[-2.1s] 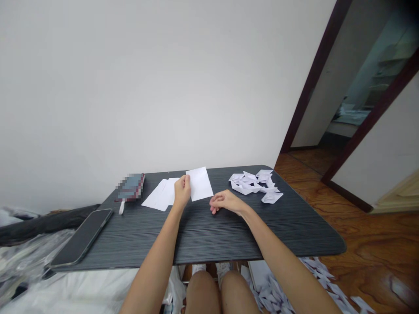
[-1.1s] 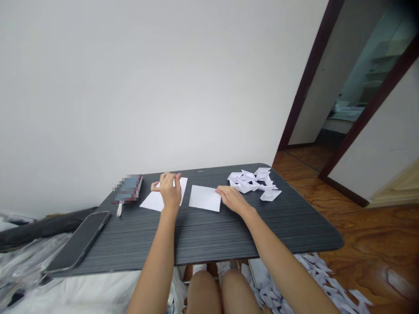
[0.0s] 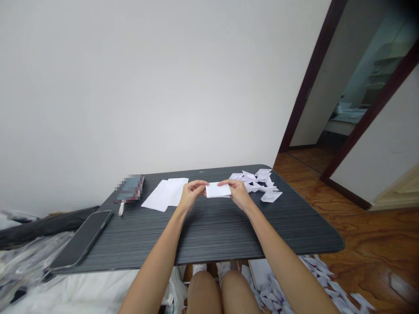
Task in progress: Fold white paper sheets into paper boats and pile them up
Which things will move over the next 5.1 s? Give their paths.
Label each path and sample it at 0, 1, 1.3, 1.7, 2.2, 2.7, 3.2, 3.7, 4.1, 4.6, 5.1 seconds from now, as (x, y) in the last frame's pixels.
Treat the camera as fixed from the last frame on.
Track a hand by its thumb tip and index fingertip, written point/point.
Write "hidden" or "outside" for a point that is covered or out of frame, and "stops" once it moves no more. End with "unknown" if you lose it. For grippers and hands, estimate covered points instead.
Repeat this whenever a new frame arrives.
white paper sheet: (218, 190) (218, 189) (220, 197) (221, 203) (215, 204) (205, 188) (221, 190) (216, 188) (218, 188) stops
left hand: (205, 185)/(208, 184) (212, 188)/(215, 193) (215, 193)/(216, 201) (217, 198)/(218, 207) (214, 194)/(211, 203) (198, 181)/(202, 191) (214, 195)/(217, 189) (210, 188)/(211, 188) (211, 188)/(212, 183) (214, 191)/(214, 191) (212, 190)/(212, 192)
right hand: (223, 187)/(218, 185) (227, 188)/(221, 190) (224, 186)/(218, 185) (216, 193)/(215, 196) (215, 195)/(214, 199) (221, 183)/(220, 188) (225, 184)/(223, 186) (218, 188)/(217, 184) (221, 184)/(220, 186) (220, 185)/(224, 188) (218, 191)/(224, 173)

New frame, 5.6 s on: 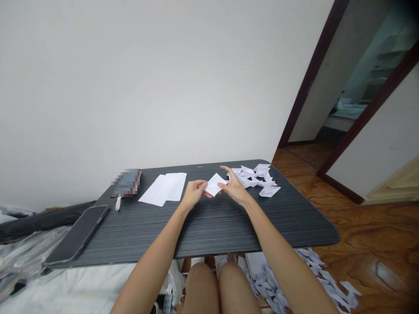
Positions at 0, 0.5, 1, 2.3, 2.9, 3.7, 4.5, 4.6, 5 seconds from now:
white paper sheet: (215, 185) (214, 187) (217, 190) (219, 195) (217, 189) (218, 196) (217, 197) (215, 196) (214, 195)
left hand: (210, 182)/(213, 184) (206, 189)/(212, 188) (209, 183)/(212, 195) (214, 191)/(214, 195) (209, 184)/(212, 182) (212, 185)/(210, 187) (217, 204)/(217, 199) (216, 201)/(217, 198) (215, 202)/(218, 196)
right hand: (218, 185)/(221, 167) (219, 185)/(214, 180) (217, 188)/(211, 186) (216, 189)/(214, 191) (217, 184)/(213, 183) (213, 191)/(212, 191) (217, 191)/(215, 194) (217, 196)/(213, 197) (218, 196)/(213, 199)

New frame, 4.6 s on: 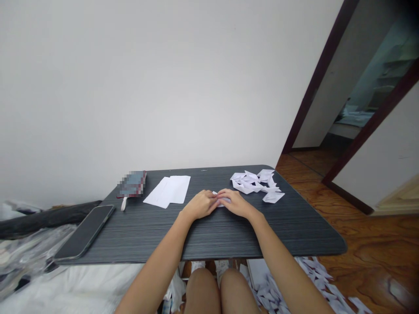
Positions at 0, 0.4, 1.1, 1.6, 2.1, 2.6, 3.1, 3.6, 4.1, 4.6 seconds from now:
left hand: (219, 204)/(220, 202) (219, 206)/(221, 200) (215, 207)/(221, 203) (209, 200)/(207, 204) (206, 202)/(216, 201) (203, 209)/(209, 206) (213, 200)/(210, 194) (209, 198)/(210, 199) (207, 197)/(207, 196) (210, 201)/(218, 202)
right hand: (220, 200)/(216, 200) (221, 200)/(216, 202) (224, 205)/(219, 205) (226, 199)/(226, 202) (224, 198)/(223, 196) (232, 207)/(222, 205) (218, 199)/(219, 194) (221, 196)/(220, 199) (222, 194)/(219, 194) (224, 199)/(217, 200)

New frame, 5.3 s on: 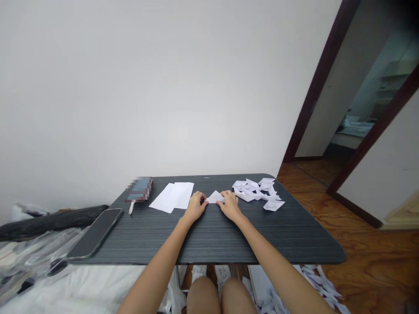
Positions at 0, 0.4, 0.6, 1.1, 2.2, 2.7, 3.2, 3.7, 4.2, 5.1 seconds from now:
left hand: (207, 202)/(207, 200) (205, 193)/(208, 197) (205, 194)/(208, 197) (204, 197)/(204, 198) (207, 198)/(207, 197) (205, 196)/(205, 196) (204, 203)/(206, 206) (211, 209)/(210, 211) (216, 205)/(213, 205) (210, 192)/(213, 186)
right hand: (218, 201)/(219, 197) (218, 195)/(216, 195) (218, 196)/(216, 196) (225, 195)/(221, 187) (226, 197)/(224, 196) (224, 195)/(225, 195) (226, 201)/(224, 204) (227, 209)/(223, 207) (228, 209)/(223, 206) (217, 193)/(214, 193)

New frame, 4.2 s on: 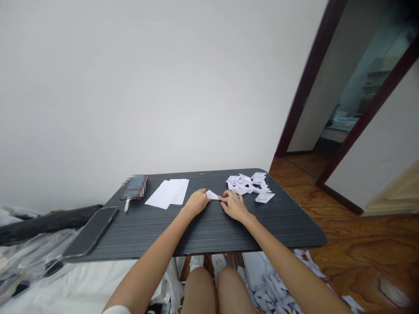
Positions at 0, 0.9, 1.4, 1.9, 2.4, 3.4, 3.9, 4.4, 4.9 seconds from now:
white paper sheet: (212, 195) (209, 186) (210, 184) (208, 190) (208, 188) (215, 190) (214, 192) (213, 195) (215, 201)
left hand: (211, 199)/(208, 200) (205, 188)/(207, 182) (203, 184)/(205, 184) (209, 186)/(208, 184) (207, 186)/(206, 184) (212, 192)/(216, 189) (213, 191)/(216, 195) (211, 190)/(215, 191) (214, 193)/(214, 201)
right hand: (222, 204)/(217, 200) (211, 189)/(209, 189) (216, 184)/(214, 182) (214, 186)/(211, 185) (213, 187)/(214, 185) (215, 186)/(213, 187) (215, 187)/(214, 186) (213, 188)/(209, 188) (213, 191)/(212, 190)

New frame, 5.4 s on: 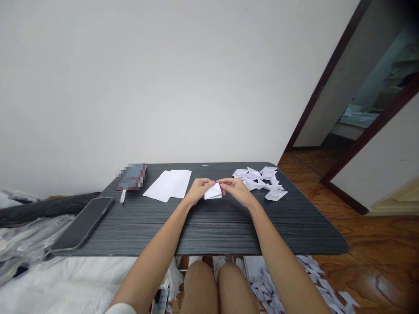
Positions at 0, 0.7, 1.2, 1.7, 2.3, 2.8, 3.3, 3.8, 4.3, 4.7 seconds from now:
white paper sheet: (213, 192) (216, 197) (218, 185) (218, 185) (222, 190) (217, 181) (219, 182) (219, 183) (219, 189) (219, 184)
left hand: (215, 183)/(216, 188) (218, 185)/(218, 189) (217, 183)/(222, 182) (215, 182)/(217, 172) (221, 193)/(224, 186) (213, 181)/(215, 179) (215, 184)/(217, 181) (215, 182)/(215, 181) (217, 185)/(216, 177) (212, 185)/(217, 183)
right hand: (220, 186)/(215, 184) (220, 187)/(219, 189) (220, 183)/(218, 187) (223, 181)/(223, 193) (222, 180)/(221, 183) (224, 182)/(222, 179) (222, 184)/(220, 184) (222, 179)/(224, 183) (220, 184)/(226, 183) (225, 184)/(223, 181)

